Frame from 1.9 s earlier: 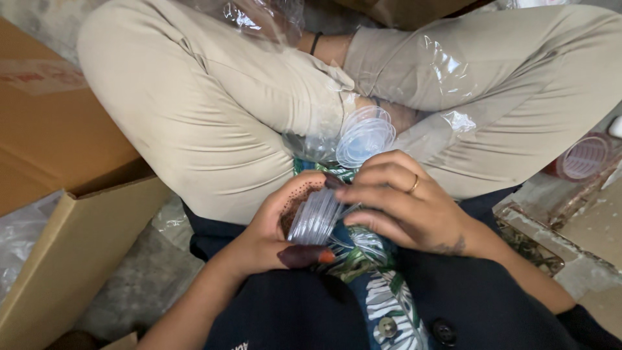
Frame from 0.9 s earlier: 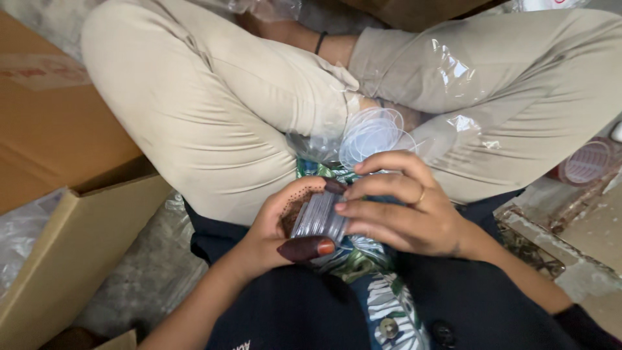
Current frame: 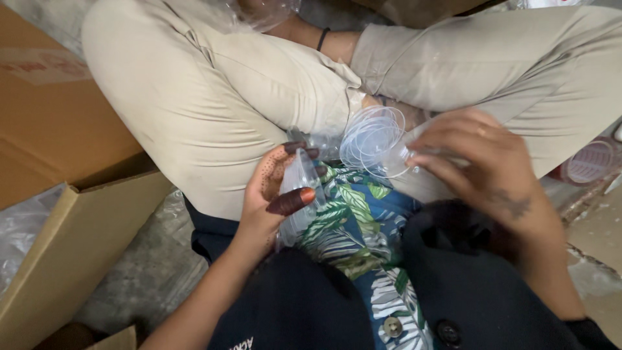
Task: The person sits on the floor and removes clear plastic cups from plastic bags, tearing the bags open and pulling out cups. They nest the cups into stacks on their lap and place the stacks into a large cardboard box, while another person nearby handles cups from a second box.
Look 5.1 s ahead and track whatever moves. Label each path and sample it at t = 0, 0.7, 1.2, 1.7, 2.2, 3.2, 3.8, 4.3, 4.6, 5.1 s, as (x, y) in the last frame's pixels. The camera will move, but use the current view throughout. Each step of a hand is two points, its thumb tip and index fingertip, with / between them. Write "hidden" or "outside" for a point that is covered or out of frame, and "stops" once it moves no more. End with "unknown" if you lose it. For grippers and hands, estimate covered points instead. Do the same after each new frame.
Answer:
stack of clear plastic lids: (299, 192) (329, 200) (315, 193) (306, 210) (345, 180) (332, 164) (334, 162) (330, 159) (346, 161) (327, 162)
left hand: (315, 198)/(305, 148) (338, 229)/(340, 170) (330, 215)/(331, 170) (263, 128)/(321, 132) (344, 202)/(362, 130) (355, 217)/(345, 125) (366, 223)/(365, 121) (336, 207)/(361, 118) (359, 192)/(363, 113) (362, 203)/(357, 113)
right hand: (408, 164)/(409, 143) (352, 216)/(348, 187) (408, 179)/(411, 164) (322, 243)/(283, 198) (341, 222)/(333, 160) (421, 189)/(427, 183) (389, 197)/(400, 184) (370, 189)/(380, 132) (360, 187)/(389, 131) (396, 156)/(407, 125)

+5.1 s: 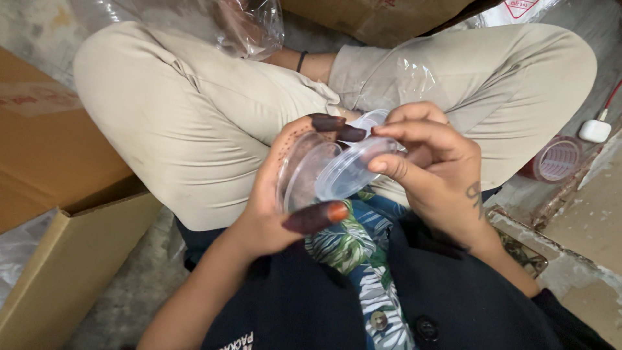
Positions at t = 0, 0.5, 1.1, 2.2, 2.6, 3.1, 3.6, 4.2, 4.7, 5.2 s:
stack of clear plastic lids: (307, 173) (315, 155) (337, 177) (311, 154) (285, 138) (317, 152) (306, 130) (287, 139) hidden hidden
stack of clear plastic lids: hidden hidden hidden hidden hidden hidden hidden hidden (369, 116) (331, 169)
left hand: (340, 209)/(332, 128) (333, 159)/(338, 114) (336, 179)/(360, 149) (344, 178)/(327, 111) (305, 162)/(298, 114) (323, 161)/(335, 120) (309, 142)/(310, 104) (277, 117)/(302, 95) (314, 111)/(368, 108) (336, 169)/(338, 113)
right hand: (372, 164)/(380, 136) (359, 161)/(377, 141) (355, 191)/(360, 173) (370, 185)/(394, 112) (416, 115)/(468, 31) outside outside unknown

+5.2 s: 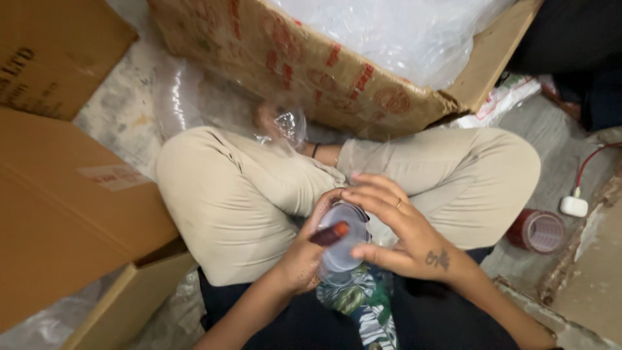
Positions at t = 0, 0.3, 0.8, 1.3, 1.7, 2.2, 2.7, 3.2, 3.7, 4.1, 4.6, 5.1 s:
stack of clear plastic lids: (342, 236) (342, 266) (339, 263) (338, 264) (336, 260) (348, 266) (312, 238) (293, 238) (335, 253) (313, 243) (316, 242) (318, 243)
left hand: (346, 236)/(347, 191) (342, 291)/(356, 231) (347, 295)/(356, 238) (347, 296)/(356, 240) (347, 295)/(355, 239) (359, 305)/(366, 240) (329, 265)/(324, 212) (308, 258)/(304, 208) (334, 284)/(351, 217) (325, 262)/(316, 215) (344, 260)/(314, 210) (339, 254)/(318, 212)
right hand: (353, 251)/(344, 202) (369, 273)/(360, 252) (377, 275)/(362, 246) (376, 275)/(368, 255) (386, 267)/(376, 256) (393, 260)/(390, 252) (375, 195)/(367, 186) (351, 122)/(356, 112) (371, 242)/(351, 218) (341, 273)/(325, 234) (336, 251)/(331, 220) (344, 240)/(336, 234)

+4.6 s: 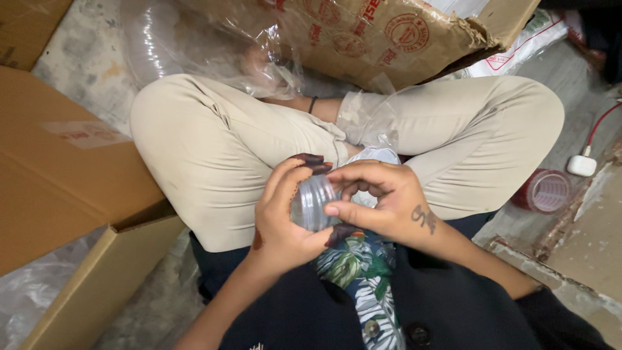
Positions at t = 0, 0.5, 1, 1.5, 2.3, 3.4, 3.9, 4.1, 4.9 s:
stack of clear plastic lids: (315, 203) (317, 204) (324, 201) (317, 195) (321, 194) (344, 197) (330, 203) (326, 200) (320, 188)
left hand: (345, 221)/(312, 168) (339, 216)/(317, 170) (339, 218)/(323, 172) (355, 228)/(310, 165) (342, 218)/(310, 170) (369, 248)/(336, 169) (333, 231)/(330, 182) (346, 230)/(336, 175) (305, 185)/(309, 165)
right hand: (336, 212)/(331, 179) (345, 200)/(336, 194) (343, 209)/(352, 193) (350, 212)/(347, 181) (362, 216)/(336, 197) (338, 221)/(348, 170) (351, 173)/(353, 145) outside outside

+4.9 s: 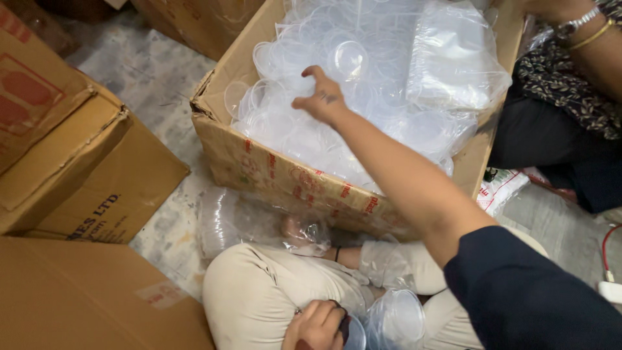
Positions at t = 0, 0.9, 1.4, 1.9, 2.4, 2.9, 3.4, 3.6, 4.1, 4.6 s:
stack of clear plastic lids: (352, 335) (342, 328) (338, 316) stops
bunch of clear plastic lids: hidden (316, 115) (350, 83) (345, 80) (343, 78) (343, 90) (348, 98) (344, 97) (342, 90) (344, 91)
left hand: (337, 331)/(340, 310) (339, 301)/(328, 294) (382, 144)/(313, 96) (287, 63)/(329, 42) (278, 67)/(323, 43) (303, 60)/(329, 46) (319, 64)/(340, 64) (318, 66)/(343, 67) (309, 63)/(328, 61) (306, 64)/(331, 60)
right hand: (291, 102)/(305, 66) (321, 136)/(314, 94) (351, 92)/(382, 49) (377, 82)/(385, 24) (397, 56)/(393, 20) (351, 85)/(381, 24) (347, 93)/(365, 38) (342, 99)/(365, 41) (343, 105)/(376, 63) (332, 133)/(368, 44)

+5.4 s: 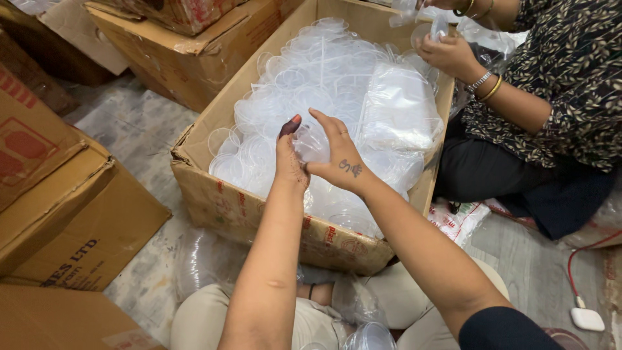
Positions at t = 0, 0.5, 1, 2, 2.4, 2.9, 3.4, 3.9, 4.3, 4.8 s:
bunch of clear plastic lids: (311, 142) (313, 139) (307, 136) (303, 145) (298, 149) (308, 144) (316, 140) (317, 231) outside outside
left hand: (292, 117)/(300, 113) (286, 124)/(302, 123) (278, 117)/(297, 115) (264, 120)/(297, 124) (265, 124)/(278, 120) (278, 131)/(281, 125) (294, 136)/(291, 124) (320, 251)/(293, 195) outside/(330, 342) outside
right hand: (311, 167)/(312, 110) (310, 161)/(325, 101) (302, 157)/(320, 108) (298, 170)/(312, 110) (300, 167)/(298, 133) (303, 159)/(309, 122) (309, 144)/(332, 102) (319, 254)/(329, 208) outside outside

